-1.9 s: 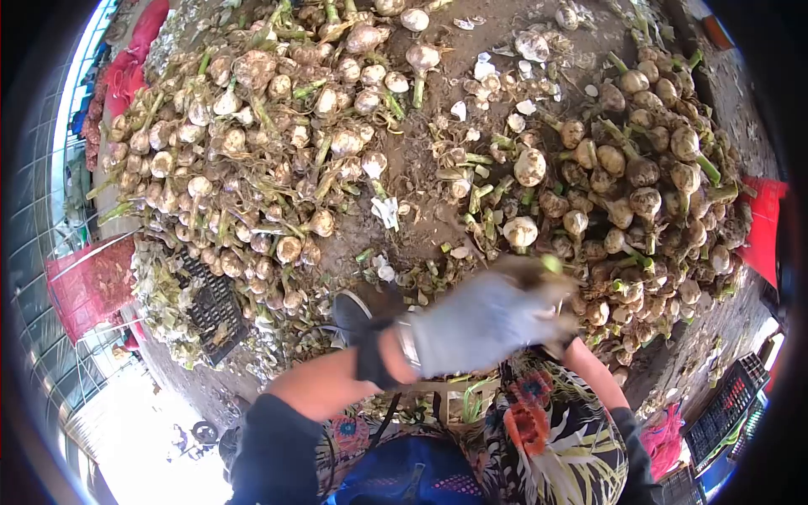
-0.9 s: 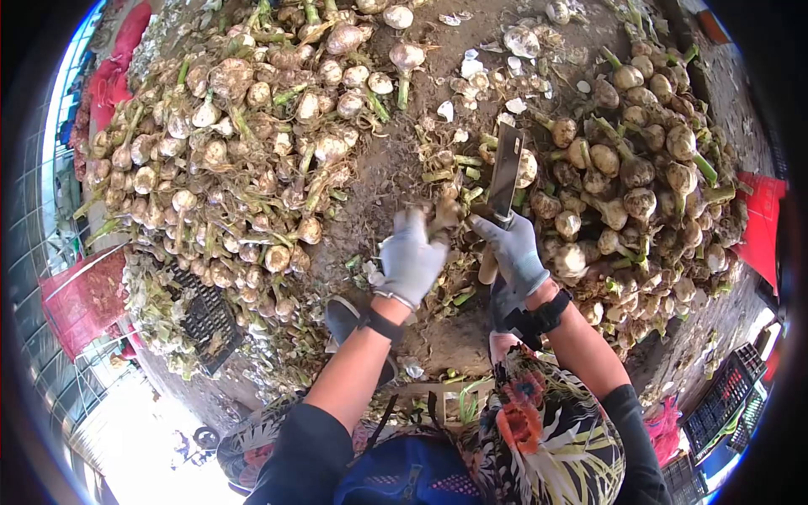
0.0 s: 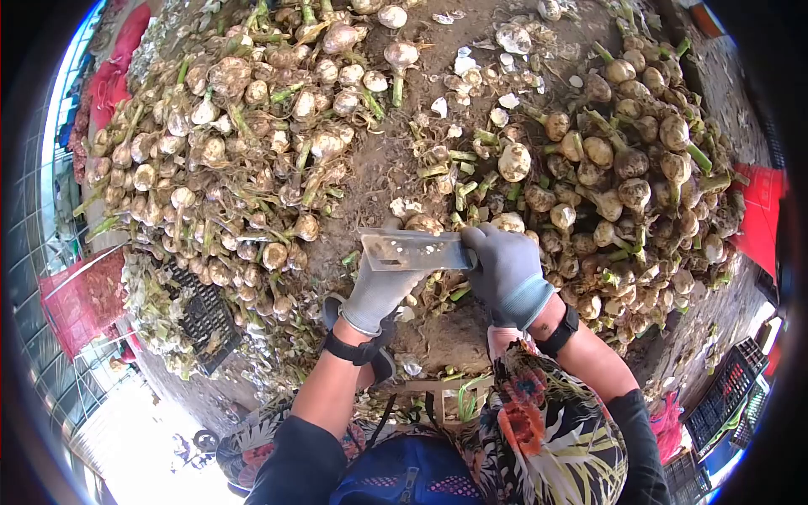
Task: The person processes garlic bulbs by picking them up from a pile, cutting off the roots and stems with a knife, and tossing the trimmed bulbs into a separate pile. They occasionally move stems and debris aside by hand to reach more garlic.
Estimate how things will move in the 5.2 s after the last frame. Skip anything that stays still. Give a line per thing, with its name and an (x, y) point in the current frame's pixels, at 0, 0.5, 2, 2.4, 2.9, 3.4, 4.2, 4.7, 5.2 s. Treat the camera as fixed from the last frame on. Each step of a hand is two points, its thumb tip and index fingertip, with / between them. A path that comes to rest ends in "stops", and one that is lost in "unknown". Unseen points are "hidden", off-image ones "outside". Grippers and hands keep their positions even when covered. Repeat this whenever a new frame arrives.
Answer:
cleaver knife: (417, 251) (458, 228) (502, 192) (482, 154) (407, 252) (416, 225) (451, 207) (468, 198) (496, 154)
small dirty garlic bulb: (424, 227) (425, 275) hidden hidden hidden hidden hidden hidden hidden
round dirty garlic bulb: (328, 143) (328, 143) (338, 141) (418, 213) (422, 224) (449, 233) (518, 259) hidden hidden
large garlic bulb: hidden hidden hidden (327, 168) (327, 168) (327, 168) (327, 168) (337, 166) (433, 221)
left hand: (432, 260)/(413, 222) (445, 287)/(431, 257) (337, 163)/(318, 155) (437, 234)/(420, 192) (424, 263)/(412, 229) (430, 286)/(437, 271) (532, 307)/(543, 255) (330, 184)/(328, 158) (463, 257)/(433, 204)
right hand: (473, 262)/(469, 247) (464, 258)/(461, 240) (475, 244)/(474, 233) (441, 215)/(440, 200) (470, 248)/(466, 240) (459, 251)/(457, 234) (456, 277)/(455, 271) (463, 252)/(464, 247) (460, 212)/(454, 210)

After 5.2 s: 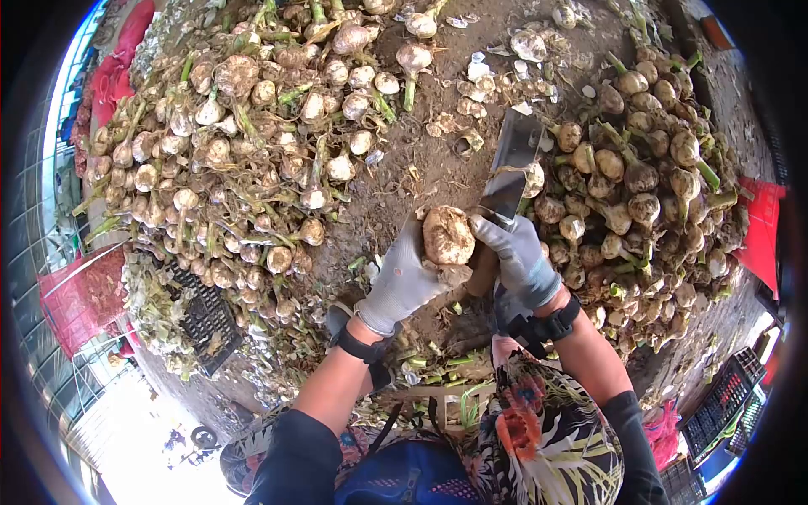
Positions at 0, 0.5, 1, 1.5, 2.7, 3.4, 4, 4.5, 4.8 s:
cleaver knife: (511, 167) (418, 256) (402, 275) (503, 200) (492, 204) (428, 247) (476, 217) (464, 249) (523, 205)
large garlic bulb: (448, 235) (436, 226) (421, 236) (463, 277) hidden hidden hidden hidden hidden
pale garlic bulb: (340, 168) (340, 168) (340, 168) (340, 168) hidden (439, 229) (456, 261) (569, 327) hidden
small pale garlic bulb: (361, 141) (361, 141) (361, 141) (361, 141) (361, 141) (361, 141) (361, 141) (361, 141) (387, 161)
left hand: (476, 271)/(446, 216) (440, 267)/(429, 236) (444, 289)/(405, 234) (482, 323)/(458, 232) (354, 181)/(353, 159) (444, 273)/(430, 235) (476, 294)/(459, 244) (540, 346)/(576, 319) (412, 170)/(381, 159)
right hand: (473, 225)/(467, 221) (478, 263)/(477, 253) (468, 278)/(467, 268) (489, 249)/(486, 242) (479, 257)/(481, 251) (476, 257)/(478, 248) (498, 255)/(500, 245) (484, 287)/(483, 285) (501, 256)/(500, 251)

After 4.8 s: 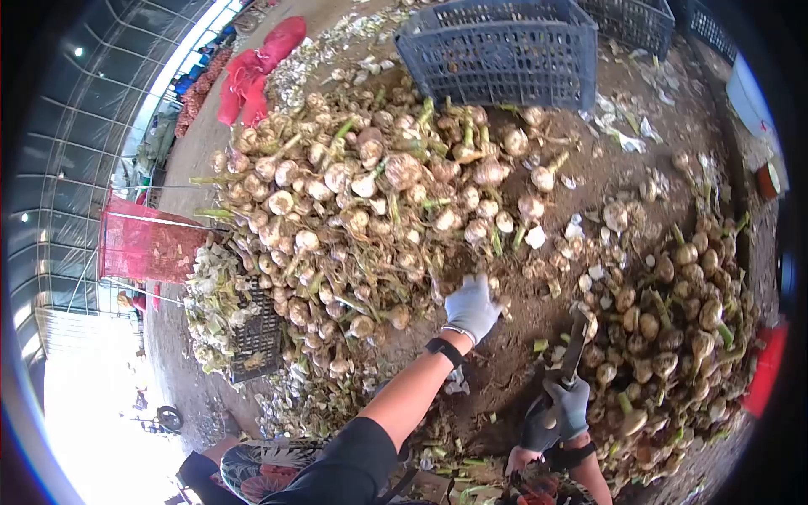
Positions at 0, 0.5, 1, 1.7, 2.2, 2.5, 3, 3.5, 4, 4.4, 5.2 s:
cleaver knife: (574, 347) (584, 314) (496, 365) (533, 350) (513, 370) (546, 358) (566, 329) (490, 367) (530, 349) (524, 366) (529, 341)
small pale garlic bulb: (490, 288) (526, 353) (512, 350) (497, 379) (601, 436) hidden hidden hidden hidden hidden hidden
brownish garlic bulb: (444, 291) (444, 291) (444, 291) (444, 291) (444, 291) (436, 276) (514, 354) (508, 350) (504, 378) (497, 368) hidden
tan garlic bulb: (399, 316) (399, 316) (399, 316) (399, 316) (399, 316) (399, 316) (399, 316) (399, 316) (399, 316) (399, 316) (439, 326)
left hand: (503, 299)/(482, 282) (523, 371)/(523, 345) (503, 371)/(497, 345) (481, 342)/(493, 347) (583, 426)/(604, 393) (428, 300)/(444, 283) (524, 374)/(523, 335) (504, 373)/(497, 349) (503, 402)/(502, 370) (512, 412)/(516, 408) (439, 340)/(430, 313)
right hand: (546, 383)/(546, 379) (542, 347)/(540, 340) (535, 382)/(535, 366) (520, 392)/(523, 382) (523, 426)/(522, 424) (528, 395)/(530, 391) (538, 363)/(539, 358) (531, 386)/(533, 378) (547, 379)/(550, 376) (524, 399)/(527, 391) (513, 379)/(515, 373)

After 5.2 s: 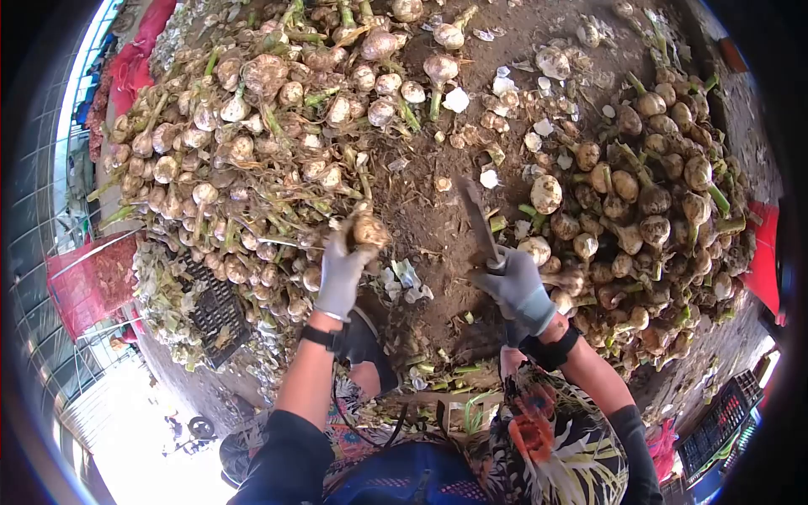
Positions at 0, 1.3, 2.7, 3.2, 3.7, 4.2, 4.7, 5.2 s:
cleaver knife: (478, 223) (430, 257) (496, 229) (496, 245) (499, 249) (498, 250) (529, 197) (501, 208)
pinkish garlic bulb: hidden hidden (423, 113) (406, 120) outside hidden hidden hidden
garlic bulb with yellowish stem: (448, 35) (448, 35) (448, 35) (448, 35) (448, 35) (441, 94) (430, 172) (451, 230)
left hand: (373, 248)/(356, 221) (435, 305)/(443, 298) (418, 129)/(407, 105) (418, 126)/(408, 108) outside (484, 44)/(468, 14) (436, 176)/(414, 156) (475, 257)/(454, 217)
right hand: (472, 274)/(473, 265) (473, 282)/(473, 263) (493, 272)/(498, 266) (491, 281)/(496, 269) (493, 283)/(495, 270) (495, 285)/(497, 270) (500, 246)/(494, 233) (484, 252)/(493, 244)

